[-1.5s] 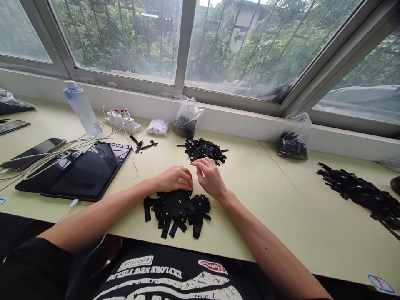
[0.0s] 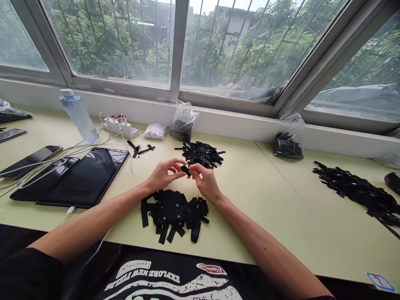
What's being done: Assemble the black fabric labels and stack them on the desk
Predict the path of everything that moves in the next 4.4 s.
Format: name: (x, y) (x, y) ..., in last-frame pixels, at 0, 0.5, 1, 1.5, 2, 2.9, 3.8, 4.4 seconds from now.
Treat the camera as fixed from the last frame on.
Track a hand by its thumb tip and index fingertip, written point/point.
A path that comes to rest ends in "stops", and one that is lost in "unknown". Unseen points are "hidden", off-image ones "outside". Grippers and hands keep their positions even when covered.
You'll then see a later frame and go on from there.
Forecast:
left hand: (186, 174)/(188, 165) (184, 170)/(185, 162) (183, 169)/(184, 161) (184, 174)/(187, 167) (181, 169)/(186, 168) (183, 175)/(185, 175) (183, 177)/(184, 176) (181, 179)/(180, 181)
right hand: (190, 170)/(188, 173) (192, 169)/(190, 170) (187, 173)/(186, 175) (186, 175)/(184, 176) (188, 174)/(185, 174) (187, 177)/(187, 182) (188, 176)/(186, 183) (186, 179)/(188, 187)

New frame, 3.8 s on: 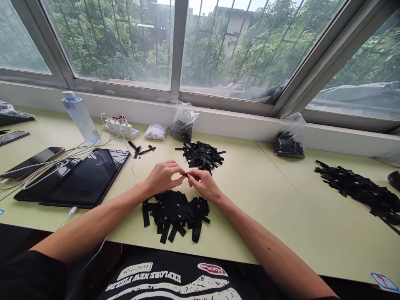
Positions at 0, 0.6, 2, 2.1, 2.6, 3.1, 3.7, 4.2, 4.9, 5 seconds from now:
black fabric strip: (186, 174) (186, 177) (183, 183) (183, 183) (184, 183) (184, 182) (194, 171) (190, 175) stops
right hand: (189, 177)/(187, 183) (187, 179)/(189, 187) (189, 184)/(191, 189) (189, 183)/(191, 188) (188, 183)/(192, 187) (189, 180)/(186, 179) (196, 168)/(193, 167) (195, 167)/(192, 166) (190, 172)/(191, 168) (191, 172)/(191, 167)

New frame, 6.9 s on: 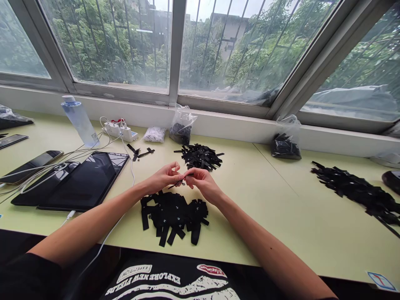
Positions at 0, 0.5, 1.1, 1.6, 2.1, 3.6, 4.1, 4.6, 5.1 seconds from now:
black fabric strip: (179, 181) (185, 177) (176, 170) (177, 172) (179, 176) (183, 177) (186, 174) stops
left hand: (186, 177)/(177, 174) (186, 177)/(186, 179) (180, 167)/(179, 169) (181, 169)/(180, 170) (182, 173)/(184, 174) (185, 176)/(187, 176) (185, 177)/(186, 175) (183, 175)/(186, 174) (182, 173)/(185, 173)

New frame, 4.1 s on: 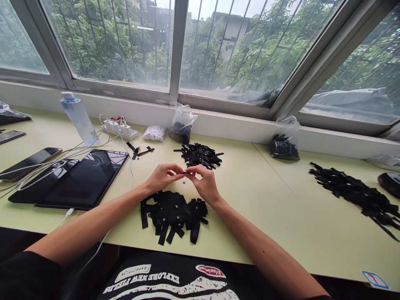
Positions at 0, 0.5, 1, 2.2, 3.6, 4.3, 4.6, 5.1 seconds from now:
black fabric strip: (186, 173) (186, 173) (185, 171) (186, 177) (187, 182) (184, 178) stops
right hand: (185, 173)/(185, 171) (185, 173)/(185, 172) (185, 175)/(184, 170) (188, 182)/(189, 184) (185, 177)/(184, 180) stops

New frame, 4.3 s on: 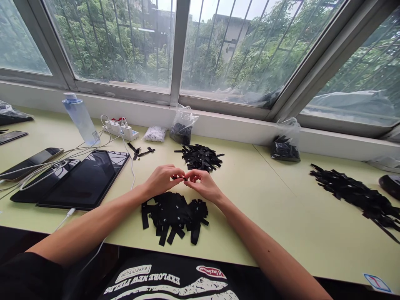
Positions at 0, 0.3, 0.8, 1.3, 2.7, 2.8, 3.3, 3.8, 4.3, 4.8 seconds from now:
black fabric strip: (184, 179) (182, 178) (182, 178) (183, 179) (204, 170) (207, 170) (206, 172) hidden hidden hidden
right hand: (184, 182)/(183, 180) (185, 181)/(184, 180) (185, 180)/(183, 180) (187, 179)/(185, 182) (204, 162)/(203, 164) (206, 161)/(206, 163) (206, 162)/(204, 158) (188, 202)/(188, 200) (188, 200)/(190, 199) (189, 201)/(190, 198)

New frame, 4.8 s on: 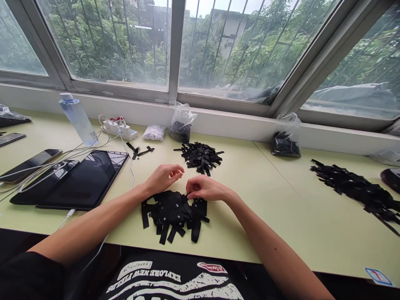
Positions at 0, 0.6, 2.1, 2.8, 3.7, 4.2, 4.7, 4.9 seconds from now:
black fabric strip: (187, 196) (185, 186) (186, 180) (187, 181) (186, 178) (187, 169) (183, 175) (183, 176)
right hand: (189, 199)/(190, 196) (188, 187)/(193, 188) (188, 184)/(188, 185) (188, 181)/(190, 186) (188, 178)/(187, 179) (189, 173)/(193, 172) (185, 178)/(183, 178) (185, 177)/(183, 177)

